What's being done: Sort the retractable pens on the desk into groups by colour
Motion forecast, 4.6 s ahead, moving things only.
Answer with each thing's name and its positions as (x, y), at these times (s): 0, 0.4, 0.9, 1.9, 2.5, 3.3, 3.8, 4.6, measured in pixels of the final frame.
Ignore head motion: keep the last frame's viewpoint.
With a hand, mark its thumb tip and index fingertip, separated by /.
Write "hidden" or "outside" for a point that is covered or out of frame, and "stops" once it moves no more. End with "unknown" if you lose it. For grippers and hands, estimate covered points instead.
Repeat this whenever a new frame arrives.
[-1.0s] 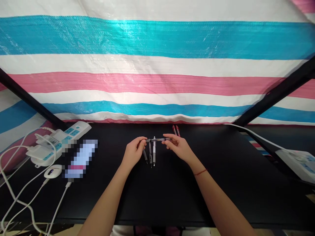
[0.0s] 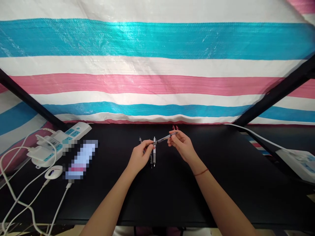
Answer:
translucent grey retractable pen: (163, 139) (164, 149) (165, 153) (166, 153) (167, 151) (166, 152) (166, 151) (152, 139)
left hand: (152, 146)/(154, 143) (165, 156)/(166, 151) (166, 157)/(167, 153) (167, 158)/(168, 154) (167, 157)/(168, 153) (166, 157)/(167, 152) (166, 157)/(167, 153) (157, 147)/(154, 144)
right hand: (172, 136)/(169, 134) (166, 139)/(168, 132) (166, 140)/(166, 137) (165, 142)/(166, 136) (166, 140)/(168, 135) (165, 140)/(168, 136) (165, 140)/(167, 134) (157, 150)/(157, 151)

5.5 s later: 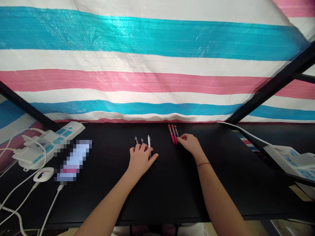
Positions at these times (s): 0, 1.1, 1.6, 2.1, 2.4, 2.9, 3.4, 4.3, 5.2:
white retractable pen: (149, 143) (153, 151) (162, 144) (154, 139) (149, 139) (150, 138) stops
grey retractable pen: (137, 141) (137, 138) (143, 134) (140, 148) stops
grey retractable pen: (143, 141) (143, 138) (145, 135) (143, 148) stops
left hand: (155, 154)/(152, 152) (145, 149)/(150, 146) (148, 147)/(150, 142) (146, 141)/(146, 138) (137, 135)/(141, 137) (136, 134)/(139, 136) (144, 139)/(145, 139) (142, 138)/(143, 138) (140, 138)/(141, 139)
right hand: (178, 138)/(179, 142) (153, 144)/(153, 145) (162, 137)/(167, 135) (166, 132)/(166, 142) (161, 137)/(162, 146) (161, 137)/(159, 139) (165, 136)/(165, 136) (164, 136)/(164, 136) (162, 138)/(164, 138)

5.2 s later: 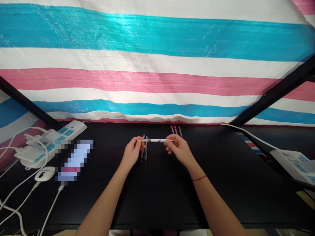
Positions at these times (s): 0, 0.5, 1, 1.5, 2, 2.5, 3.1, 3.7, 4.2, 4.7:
white retractable pen: (155, 140) (165, 137) (173, 142) (164, 136) (157, 141) (154, 139) (154, 140) stops
right hand: (166, 140)/(167, 140) (178, 135)/(178, 135) (175, 140)/(175, 138) (177, 136)/(178, 135) (168, 139)/(169, 137) (167, 138)/(166, 139) (167, 140)/(166, 142) (166, 141)/(166, 142) (167, 141)/(166, 144) (166, 143)/(165, 139)

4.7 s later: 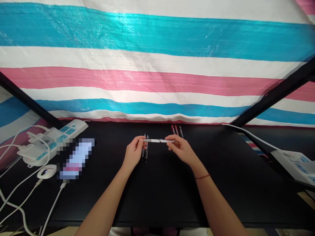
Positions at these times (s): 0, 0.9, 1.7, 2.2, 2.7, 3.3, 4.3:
white retractable pen: (157, 140) (169, 141) (168, 144) (166, 150) (166, 152) (166, 152) (158, 142)
left hand: (142, 139)/(146, 139) (148, 170)/(157, 163) (159, 172)/(167, 159) (166, 154)/(168, 150) (168, 156)/(170, 154) (167, 156)/(169, 154) (160, 149)/(160, 146)
right hand: (166, 142)/(165, 138) (172, 136)/(177, 130) (171, 137)/(171, 130) (168, 139)/(167, 133) (167, 140)/(165, 134) (167, 140)/(165, 134) (157, 148)/(155, 146)

